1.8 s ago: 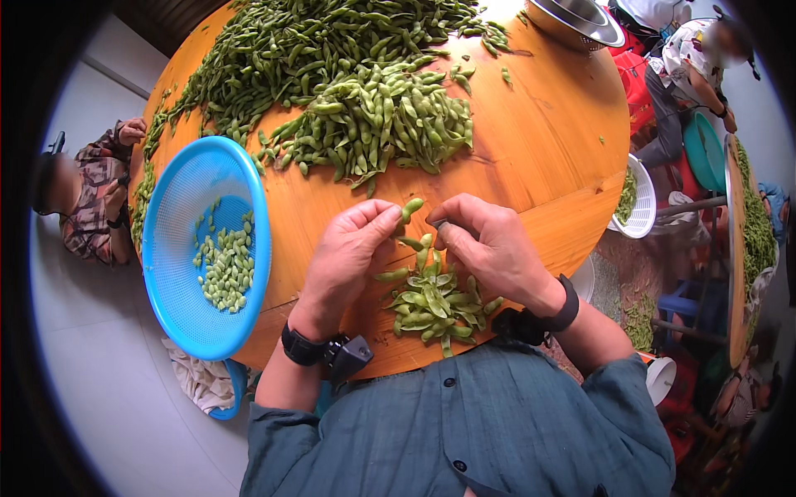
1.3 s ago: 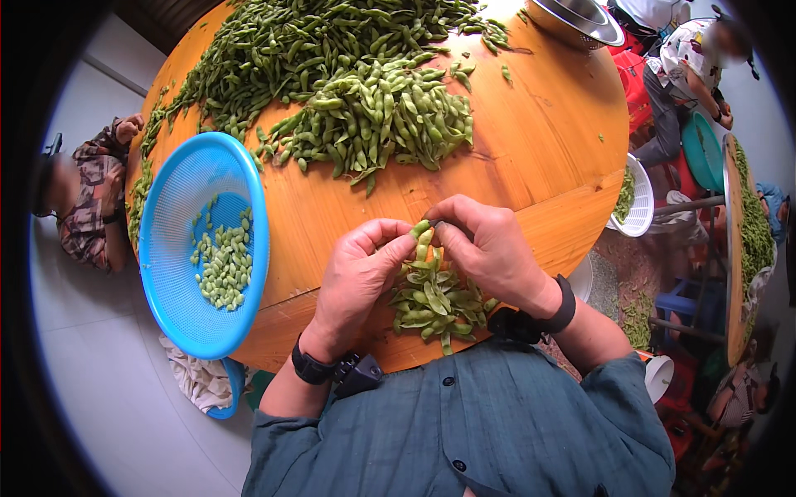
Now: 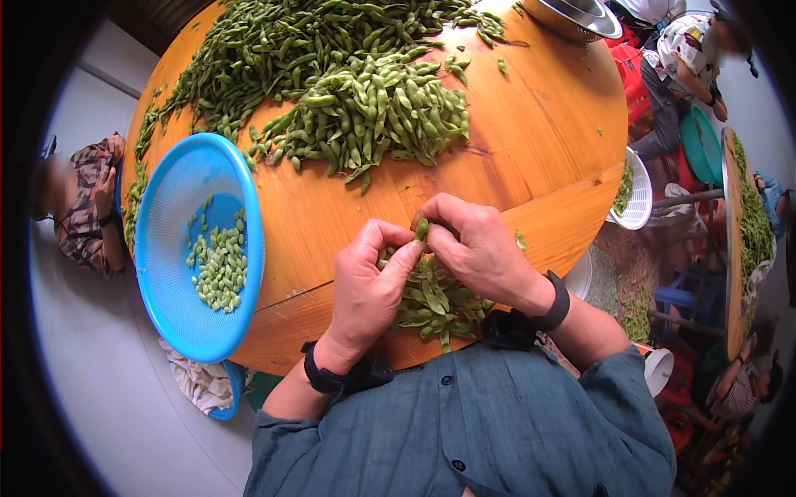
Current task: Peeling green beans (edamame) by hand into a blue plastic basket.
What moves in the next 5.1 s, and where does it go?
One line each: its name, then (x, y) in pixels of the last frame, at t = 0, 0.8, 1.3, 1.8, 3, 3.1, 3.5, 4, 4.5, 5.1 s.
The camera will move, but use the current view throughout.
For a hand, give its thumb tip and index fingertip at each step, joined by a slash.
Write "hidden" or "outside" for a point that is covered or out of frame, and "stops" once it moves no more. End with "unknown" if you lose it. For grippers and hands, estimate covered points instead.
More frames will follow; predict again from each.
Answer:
green edamame pod: (422, 230) (421, 235) (418, 249) (424, 240) (414, 234) (418, 238) (421, 240) (404, 237) (403, 236) (418, 236)
left hand: (414, 244)/(408, 240) (411, 250)/(412, 237) (403, 249)/(410, 249) (416, 251)/(410, 244) (400, 219)/(413, 238) (407, 222)/(417, 240) (414, 224)/(417, 237) (367, 204)/(385, 220) (383, 211)/(406, 224) (407, 224)/(421, 232)
right hand: (433, 226)/(424, 221) (442, 228)/(436, 220) (435, 240)/(426, 236) (444, 236)/(432, 235) (431, 229)/(426, 239) (430, 230)/(427, 242) (432, 236)/(427, 243) (437, 234)/(429, 243) (420, 224)/(425, 222) (423, 234)/(432, 226)

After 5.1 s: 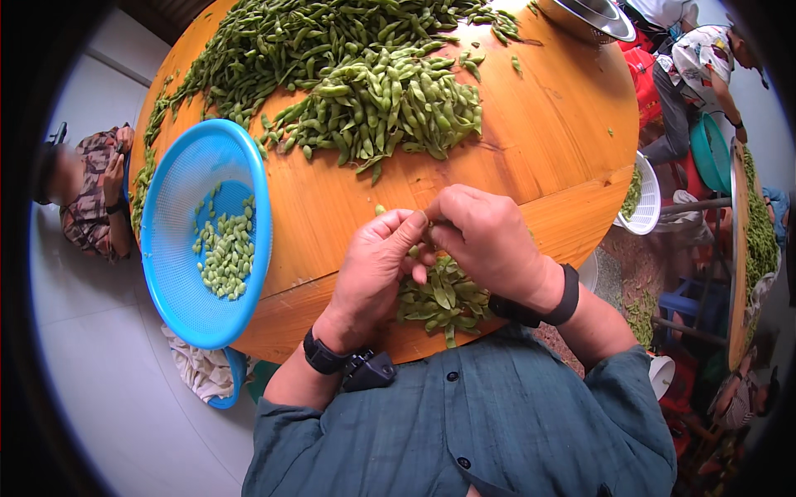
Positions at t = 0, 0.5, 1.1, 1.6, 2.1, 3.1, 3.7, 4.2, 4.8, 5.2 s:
blue plastic basket: (206, 234) (206, 234) (190, 237) (219, 237) (225, 233) stops
green edamame pod: (381, 212) (381, 212) (381, 212) (381, 212) (390, 233) (404, 233) (418, 235) (419, 244) (407, 224) (398, 218)
left hand: (417, 216)/(430, 224) (271, 229)/(272, 206) (246, 237)/(229, 217) (303, 236)/(285, 205) (378, 237)/(375, 224) (402, 232)/(404, 221) (417, 249)/(408, 242) (418, 254)/(416, 249) (395, 221)/(407, 227) (385, 213)/(400, 218)
right hand: (432, 226)/(442, 218) (443, 220)/(445, 217) (446, 227)/(444, 218) (447, 229)/(445, 221) (443, 232)/(441, 223) (455, 222)/(443, 210) (436, 233)/(428, 222) (438, 237)/(429, 232) (438, 239)/(433, 235) (434, 261)/(430, 250)

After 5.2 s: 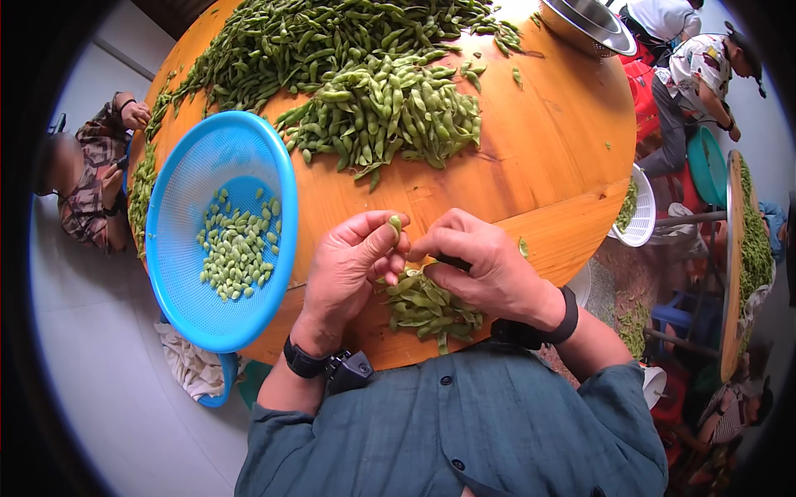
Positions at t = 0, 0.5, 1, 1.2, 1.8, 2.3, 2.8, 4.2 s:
green edamame pod: (396, 225) (421, 246) (418, 237) (417, 239) (421, 240) (424, 240) (424, 238) (436, 235)
small dark knife: hidden hidden (464, 275) (465, 274) hidden hidden (475, 276) (456, 242)
left hand: (383, 220)/(397, 224) (420, 255)/(418, 251) (413, 238)/(428, 238) (404, 232)/(426, 236) (413, 227)/(426, 240) (418, 233)/(425, 231) (421, 248)/(416, 244) (407, 232)/(426, 228)
right hand: (429, 268)/(426, 257) (426, 238)/(422, 236) (428, 227)/(423, 232) (429, 224)/(424, 230) (427, 229)/(426, 230) (432, 228)/(436, 226) (430, 220)/(432, 230) (423, 246)/(429, 224)

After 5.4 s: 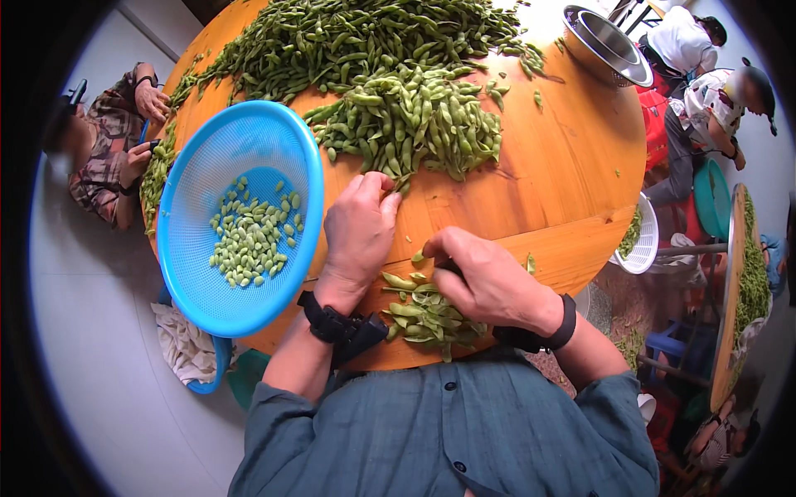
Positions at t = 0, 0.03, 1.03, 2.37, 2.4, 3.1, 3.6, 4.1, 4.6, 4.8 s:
sprig of edamame pods: (400, 184) (401, 184) (437, 203) (432, 204) (432, 204) (436, 196) (447, 200) (444, 215) (427, 199) (426, 195)
small green edamame pod: hidden hidden hidden hidden hidden hidden hidden (459, 228) (486, 238) (462, 225)
left hand: (393, 195)/(384, 183) (393, 195)/(384, 186) (431, 224)/(430, 221) (407, 217)/(407, 203) (412, 216)/(411, 201) (415, 217)/(400, 217) (438, 217)/(433, 202) (435, 214)/(430, 207) (419, 198)/(416, 191) (423, 200)/(420, 191)
right hand: (438, 274)/(433, 254) (445, 266)/(438, 249) (450, 221)/(449, 216) (451, 218)/(457, 192) (447, 222)/(454, 195) (475, 204)/(479, 196) (464, 209)/(477, 209) (470, 232)/(479, 230) (495, 243)/(500, 239) (475, 231)/(472, 214)

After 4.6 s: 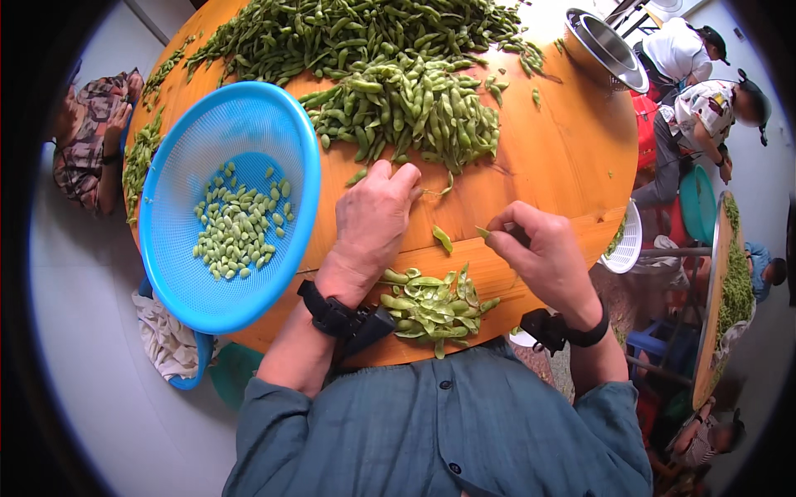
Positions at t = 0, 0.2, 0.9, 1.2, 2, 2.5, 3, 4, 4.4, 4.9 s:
sprig of edamame pods: (425, 190) (426, 185) (411, 182) stops
small green edamame pod: (484, 232) (461, 219) (449, 215) (427, 221) (445, 234) (446, 246) (444, 245) (443, 248) stops
left hand: (415, 188)/(413, 181) (421, 190)/(418, 181) (437, 207)/(437, 216) (414, 201)/(417, 202) (430, 237)/(422, 237) (432, 246)/(429, 239) (430, 250)/(429, 249) (431, 239)/(435, 257) (430, 236)/(434, 259) (430, 236)/(434, 241)
right hand: (493, 238)/(498, 233) (472, 225)/(470, 207) (447, 224)/(458, 214) (461, 230)/(459, 218) (453, 240)/(448, 229) (454, 246)/(450, 244) (454, 248)/(447, 244) (442, 254)/(449, 245) (441, 259)/(453, 248) (448, 242)/(459, 237)

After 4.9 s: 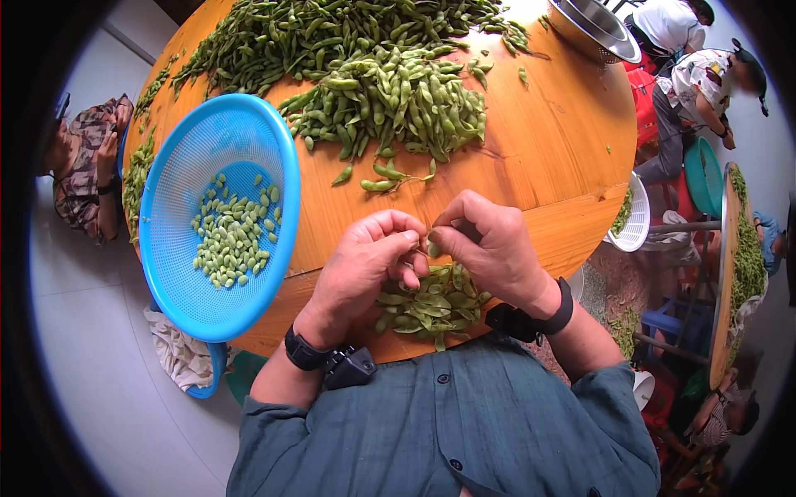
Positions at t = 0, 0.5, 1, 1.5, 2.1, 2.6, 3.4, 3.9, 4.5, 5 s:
sprig of edamame pods: (391, 178) (391, 178) (391, 178) (398, 184) (406, 198) (403, 197) (399, 198) (398, 194) (409, 198) (409, 198)
left hand: (419, 229)/(425, 234) (435, 241)/(430, 236) (302, 247)/(305, 227) (380, 245)/(369, 231) (414, 231)/(408, 237) (411, 244)/(399, 248) (405, 244)/(404, 252) (397, 237)/(401, 244) (403, 229)/(407, 231) (407, 237)/(410, 241)
right hand: (439, 234)/(450, 228) (436, 231)/(449, 226) (448, 238)/(445, 218) (434, 201)/(436, 195) (411, 210)/(425, 230) (413, 213)/(424, 226) (409, 206)/(411, 209) (413, 208)/(415, 211) (428, 229)/(420, 234) (430, 227)/(429, 226)

